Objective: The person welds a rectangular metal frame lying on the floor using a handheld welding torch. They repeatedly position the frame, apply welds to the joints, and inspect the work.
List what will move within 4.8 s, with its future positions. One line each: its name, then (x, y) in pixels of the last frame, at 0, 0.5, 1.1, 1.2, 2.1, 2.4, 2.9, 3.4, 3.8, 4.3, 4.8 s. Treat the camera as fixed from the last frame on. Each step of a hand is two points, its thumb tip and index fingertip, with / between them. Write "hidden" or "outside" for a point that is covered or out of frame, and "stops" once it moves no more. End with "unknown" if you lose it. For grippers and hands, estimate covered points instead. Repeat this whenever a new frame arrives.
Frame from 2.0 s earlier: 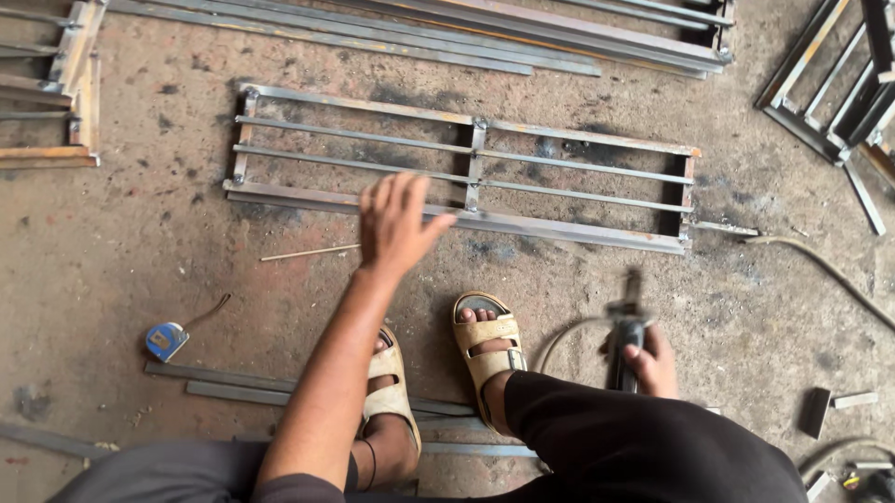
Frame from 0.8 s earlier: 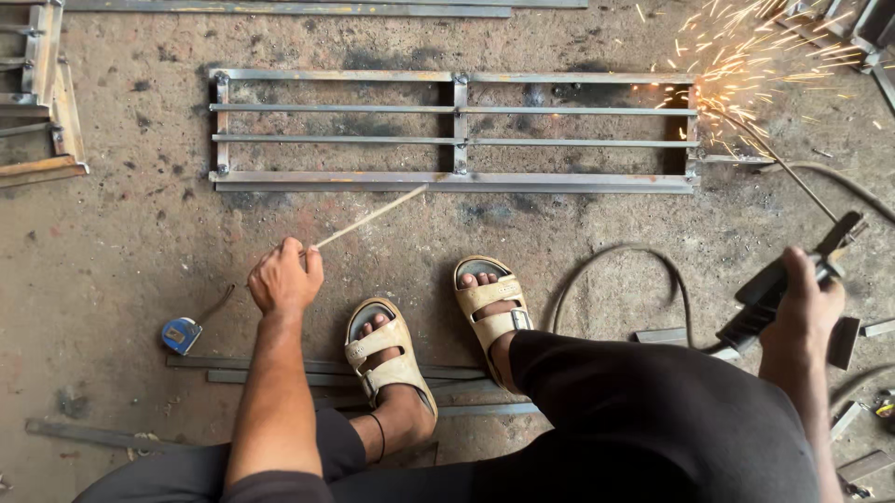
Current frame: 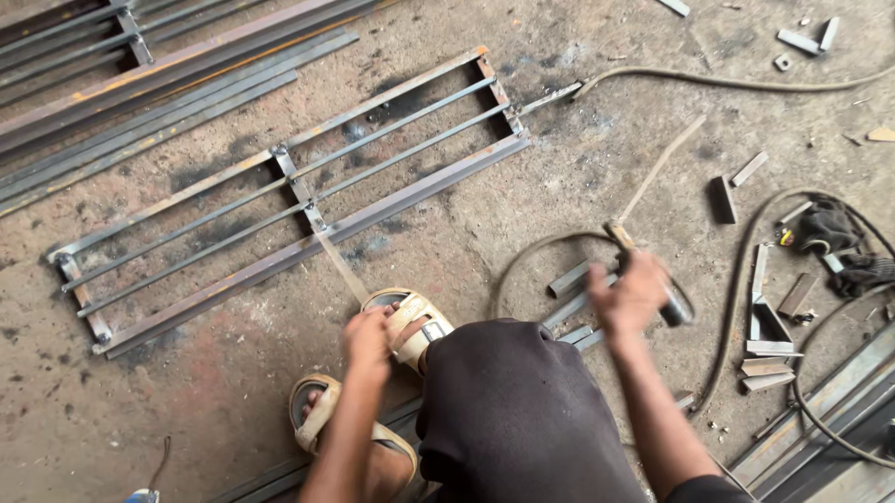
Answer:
thin loose welding rod: (344, 271) (418, 249) (496, 227) (496, 222) (506, 209) (508, 211) (512, 214) (509, 204) (498, 207) (493, 246) (464, 246)
left hand: (382, 315)/(386, 313) (431, 247)/(433, 241) (374, 271)/(379, 277) (372, 278)/(378, 287) (357, 273)/(360, 273) (351, 272)/(357, 276) (348, 277)/(352, 277) (338, 283)/(345, 284) (345, 289)/(356, 301) (361, 278)/(371, 292) (470, 184)/(483, 177)
right hand: (592, 265)/(623, 256) (525, 267)/(523, 259) (541, 294)/(542, 289) (535, 283)/(542, 287) (546, 253)/(553, 262) (556, 259)/(557, 260) (553, 268)/(555, 266) (543, 281)/(545, 268) (538, 263)/(546, 267) (533, 277)/(535, 278) (499, 256)/(499, 255)

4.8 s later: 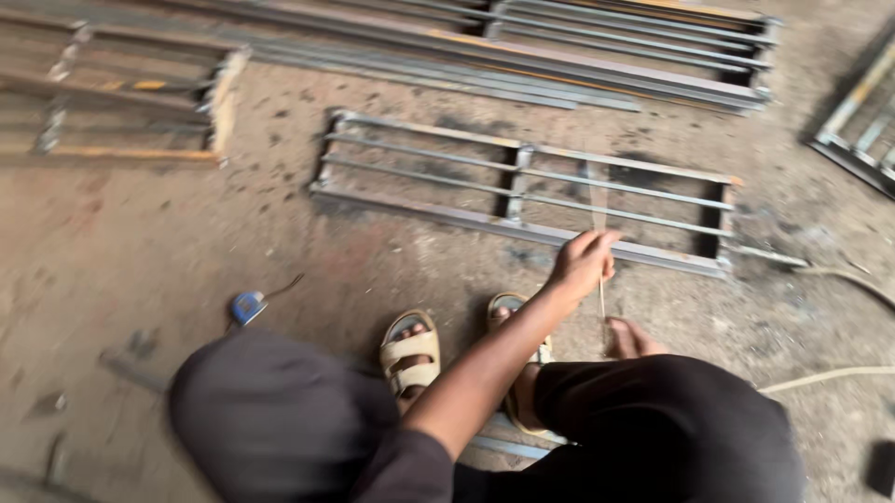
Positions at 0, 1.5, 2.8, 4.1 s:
black welding torch (electrode holder): hidden (537, 79) (357, 175) (364, 171)
thin loose welding rod: (600, 265) (242, 145) (205, 165) (192, 162)
left hand: (614, 236)/(624, 238) (225, 60)/(225, 77) (161, 77)/(185, 98) (156, 76)/(171, 95)
right hand: (602, 303)/(599, 305) (576, 124)/(614, 88) (387, 187)/(393, 161) (402, 187)/(406, 155)

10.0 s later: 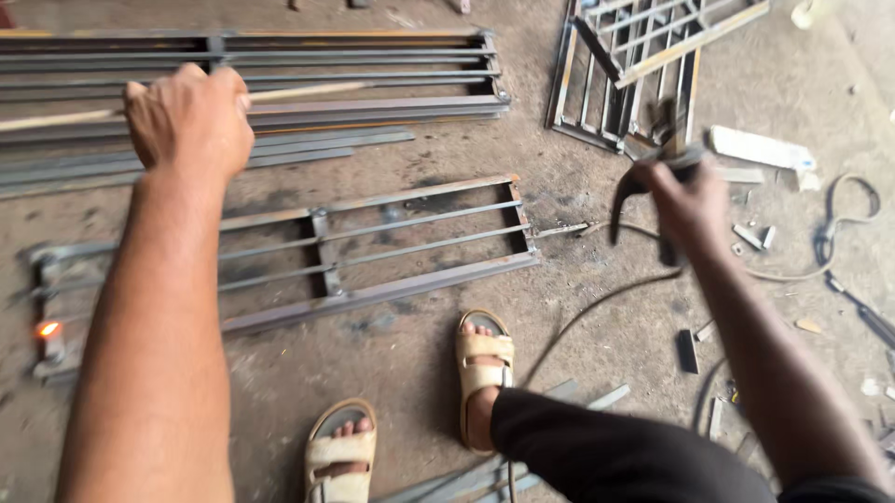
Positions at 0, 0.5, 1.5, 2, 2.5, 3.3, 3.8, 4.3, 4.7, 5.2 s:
black welding torch (electrode holder): (668, 170) (635, 245) (629, 252) (616, 251) (620, 251) (624, 253) (619, 250) stops
thin loose welding rod: (182, 106) (439, 174) (436, 187) (435, 187) stops
left hand: (242, 100)/(237, 102) (450, 173)/(449, 169) (443, 185)/(442, 185) (440, 189)/(442, 188) stops
right hand: (645, 168)/(656, 167) (617, 249)/(637, 242) (608, 261)/(628, 245) (597, 262)/(616, 244) (599, 262)/(618, 244) (603, 263)/(623, 246) (599, 262)/(617, 243) stops

